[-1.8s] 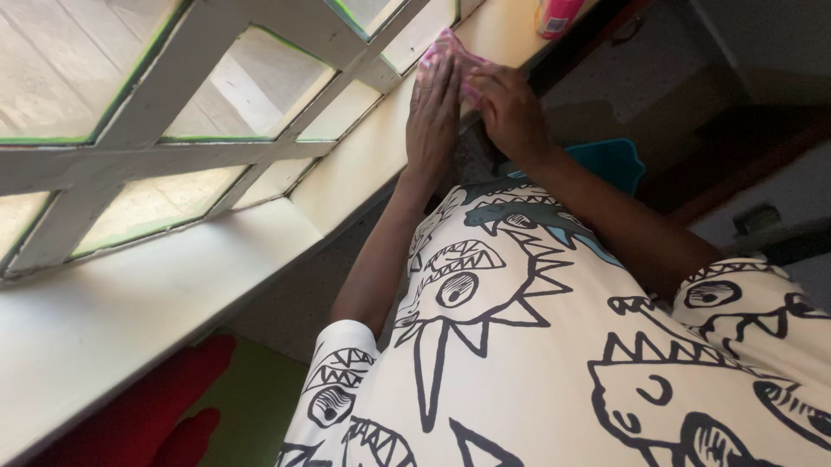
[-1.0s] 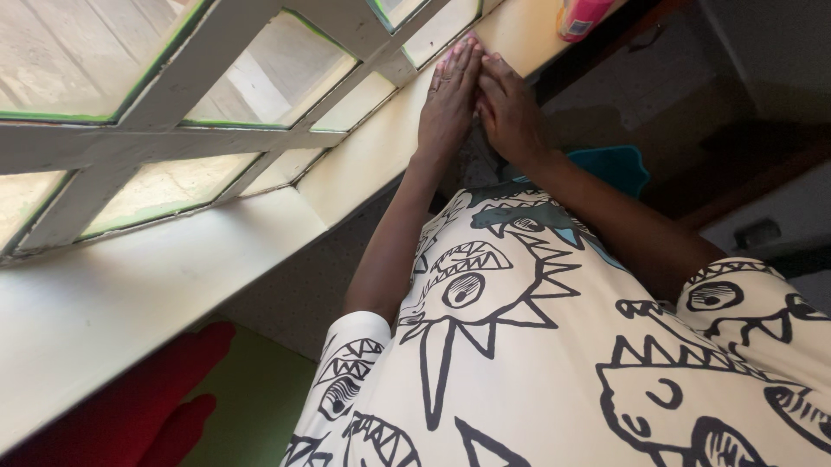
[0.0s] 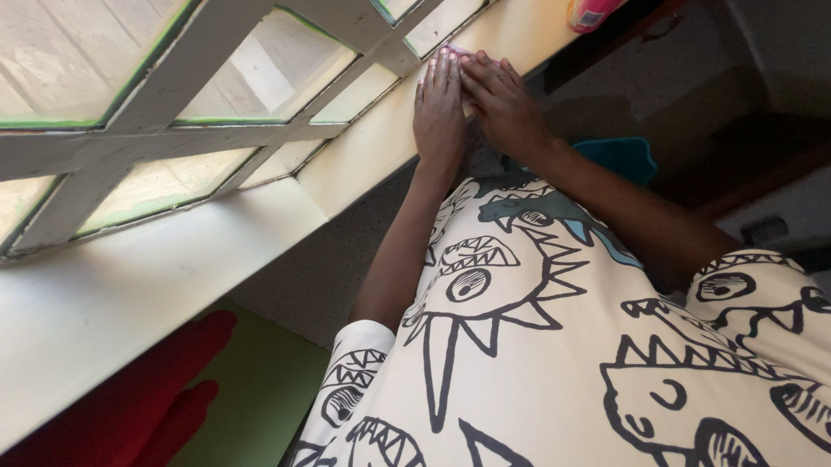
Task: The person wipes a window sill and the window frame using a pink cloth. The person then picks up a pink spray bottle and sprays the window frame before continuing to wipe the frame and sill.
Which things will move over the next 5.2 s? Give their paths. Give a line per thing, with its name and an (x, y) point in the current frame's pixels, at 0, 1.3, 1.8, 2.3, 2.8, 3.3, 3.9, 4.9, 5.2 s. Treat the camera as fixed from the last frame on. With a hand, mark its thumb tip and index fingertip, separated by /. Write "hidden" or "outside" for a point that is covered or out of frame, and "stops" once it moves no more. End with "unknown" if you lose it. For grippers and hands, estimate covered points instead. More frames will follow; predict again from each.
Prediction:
pink cloth: (460, 67) (450, 70) (487, 53) (483, 61) (473, 58) (461, 76) (445, 66) (456, 78) (478, 61)
left hand: (457, 93)/(452, 56) (441, 92)/(435, 59) (479, 82)/(475, 39) (477, 99)/(465, 61) (473, 95)/(457, 63) (452, 116)/(454, 94) (466, 114)/(436, 78) (468, 128)/(442, 84) (483, 109)/(462, 63)
right hand: (470, 107)/(462, 71) (457, 91)/(444, 70) (503, 85)/(484, 53) (503, 87)/(473, 61) (496, 75)/(469, 70) (491, 93)/(472, 84) (462, 98)/(435, 69) (466, 113)/(453, 77) (485, 94)/(473, 57)

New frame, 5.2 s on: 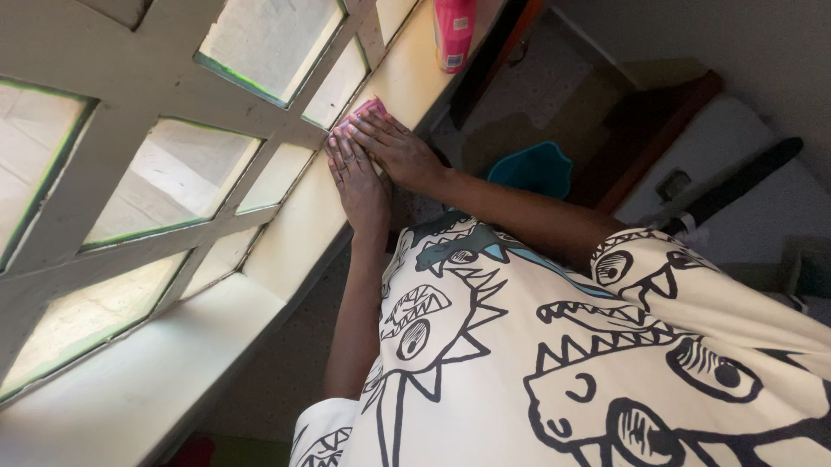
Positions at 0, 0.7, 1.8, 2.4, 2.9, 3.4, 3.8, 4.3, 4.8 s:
pink cloth: (360, 130) (353, 132) (278, 216) (261, 228) (272, 212) (299, 159) (265, 233) (273, 228) (274, 226)
left hand: (380, 166)/(346, 134) (380, 180)/(349, 143) (302, 229)/(272, 219) (279, 243)/(254, 236) (294, 224)/(267, 218) (322, 186)/(292, 167) (301, 251)/(259, 245) (310, 241)/(265, 242) (311, 238)/(266, 236)
right hand: (373, 155)/(352, 128) (372, 157)/(347, 133) (308, 230)/(277, 224) (280, 247)/(251, 239) (293, 223)/(266, 216) (324, 176)/(295, 165) (302, 261)/(262, 240) (319, 247)/(271, 237) (310, 238)/(268, 235)

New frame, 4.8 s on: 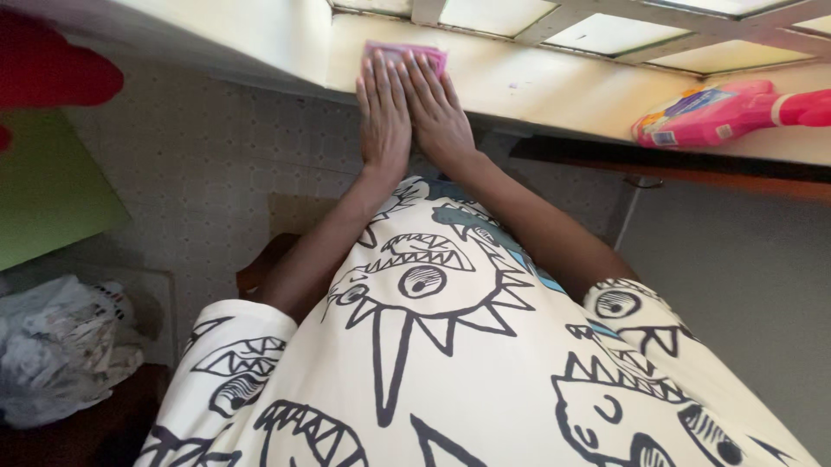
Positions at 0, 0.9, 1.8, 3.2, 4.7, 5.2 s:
pink cloth: (404, 64) (391, 72) (398, 75) (370, 58) (303, 73) (378, 74)
left hand: (399, 107)/(387, 60) (390, 108)/(375, 67) (398, 116)/(386, 71) (406, 122)/(394, 50) (326, 119)/(322, 63) (360, 105)/(395, 70)
right hand: (413, 110)/(402, 65) (409, 117)/(394, 79) (404, 130)/(401, 84) (455, 97)/(449, 80) (443, 132)/(433, 119) (452, 135)/(443, 121)

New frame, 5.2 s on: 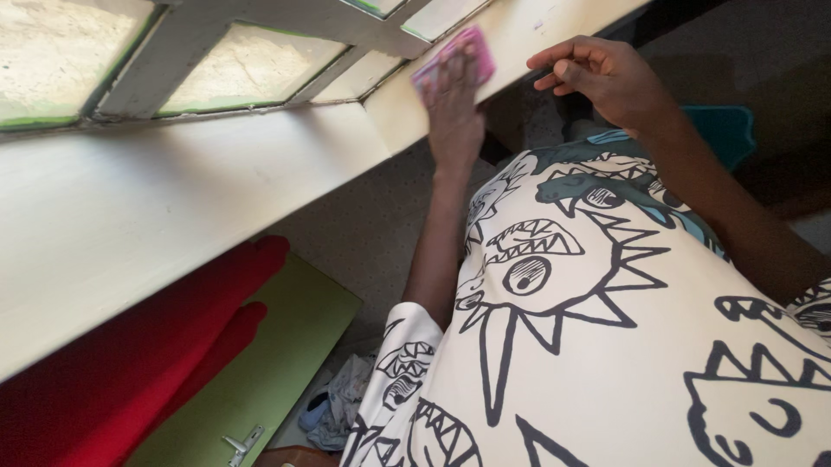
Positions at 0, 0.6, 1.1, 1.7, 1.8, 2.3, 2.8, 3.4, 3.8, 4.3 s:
pink cloth: (453, 66) (442, 67) (434, 71) (423, 85) (420, 74) (397, 111) (420, 98) (395, 96) (390, 101) (408, 96)
left hand: (456, 103)/(466, 51) (476, 104)/(452, 45) (500, 104)/(442, 51) (471, 112)/(437, 68) (469, 107)/(433, 62) (451, 128)/(405, 91) (457, 131)/(432, 80) (410, 129)/(392, 85) (421, 139)/(389, 88) (446, 126)/(407, 83)

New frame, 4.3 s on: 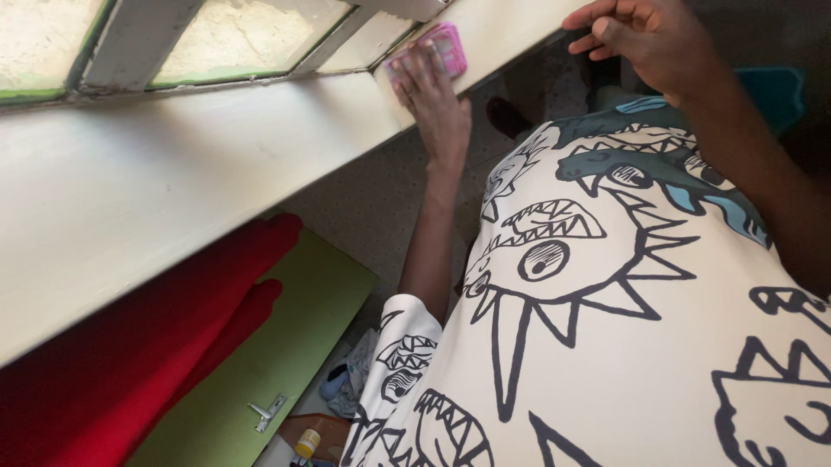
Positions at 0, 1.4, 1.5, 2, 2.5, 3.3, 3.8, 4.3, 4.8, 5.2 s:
pink cloth: (426, 62) (453, 45) (460, 59) (453, 62) (462, 37) (476, 44) (433, 52) (441, 37) (446, 29) (446, 30)
left hand: (467, 96)/(425, 48) (489, 90)/(459, 31) (494, 95)/(466, 43) (493, 96)/(460, 46) (495, 79)/(469, 27) (506, 85)/(484, 32) (466, 88)/(434, 37) (469, 77)/(447, 23) (478, 69)/(454, 15) (470, 70)/(450, 18)
right hand: (594, 27)/(577, 22) (604, 21)/(586, 15) (605, 20)/(585, 15) (609, 13)/(591, 8) (604, 10)/(585, 3) (603, 7)/(584, 1) (609, 9)/(588, 5) (604, 17)/(584, 13) (600, 17)/(583, 11) (601, 10)/(585, 3)

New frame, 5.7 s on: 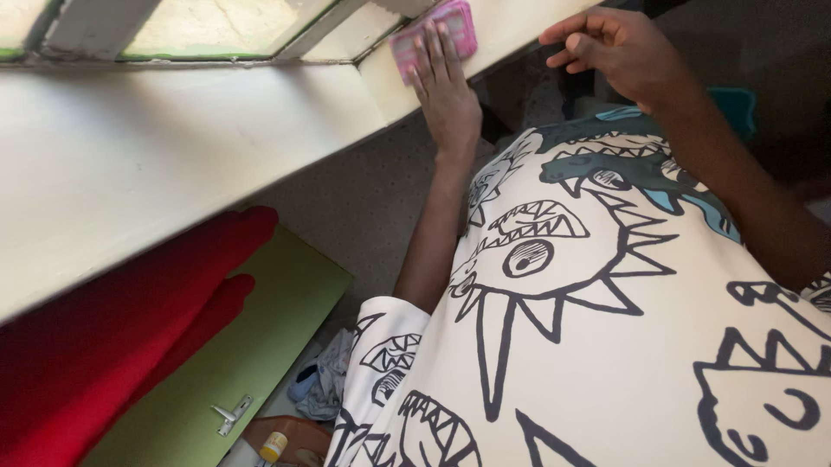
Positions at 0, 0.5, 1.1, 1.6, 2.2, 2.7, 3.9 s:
pink cloth: (434, 42) (437, 40) (451, 44) (436, 35) (437, 41) (445, 43) (415, 73)
left hand: (457, 81)/(438, 30) (469, 76)/(443, 27) (470, 76)/(457, 26) (454, 76)/(440, 22) (462, 74)/(438, 27) (462, 78)/(448, 29) (438, 103)/(419, 58)
right hand: (568, 44)/(553, 37) (568, 39)/(550, 34) (553, 22)/(536, 17) (540, 30)/(521, 29) (545, 22)/(526, 21) stops

